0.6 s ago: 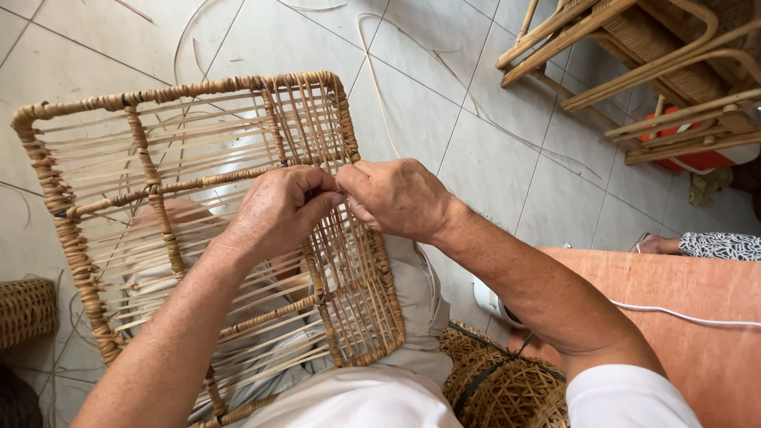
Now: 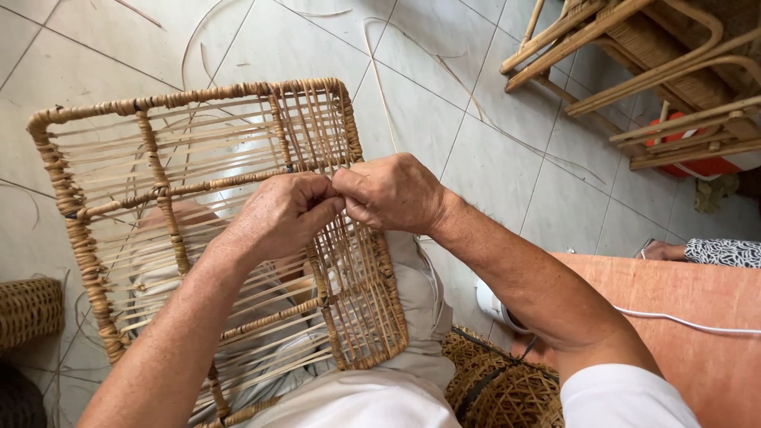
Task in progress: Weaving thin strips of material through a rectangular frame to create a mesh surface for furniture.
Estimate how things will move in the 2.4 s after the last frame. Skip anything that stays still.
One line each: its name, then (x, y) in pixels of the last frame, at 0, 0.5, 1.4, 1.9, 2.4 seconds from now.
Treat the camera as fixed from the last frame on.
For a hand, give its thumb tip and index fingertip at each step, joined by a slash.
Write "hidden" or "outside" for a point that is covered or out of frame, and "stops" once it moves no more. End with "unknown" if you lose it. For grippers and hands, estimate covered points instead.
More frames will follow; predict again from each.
thin pale rattan weaving strip: (338, 195) (334, 191) (339, 189) (336, 208) (320, 214)
left hand: (335, 203)/(332, 218) (319, 196)/(323, 216) (324, 191)/(328, 205) (332, 233)/(322, 219) (315, 218)/(311, 215)
right hand: (350, 186)/(346, 191) (346, 198)/(343, 195) (345, 191)/(339, 188) (346, 203)/(350, 214) (327, 211)/(329, 221)

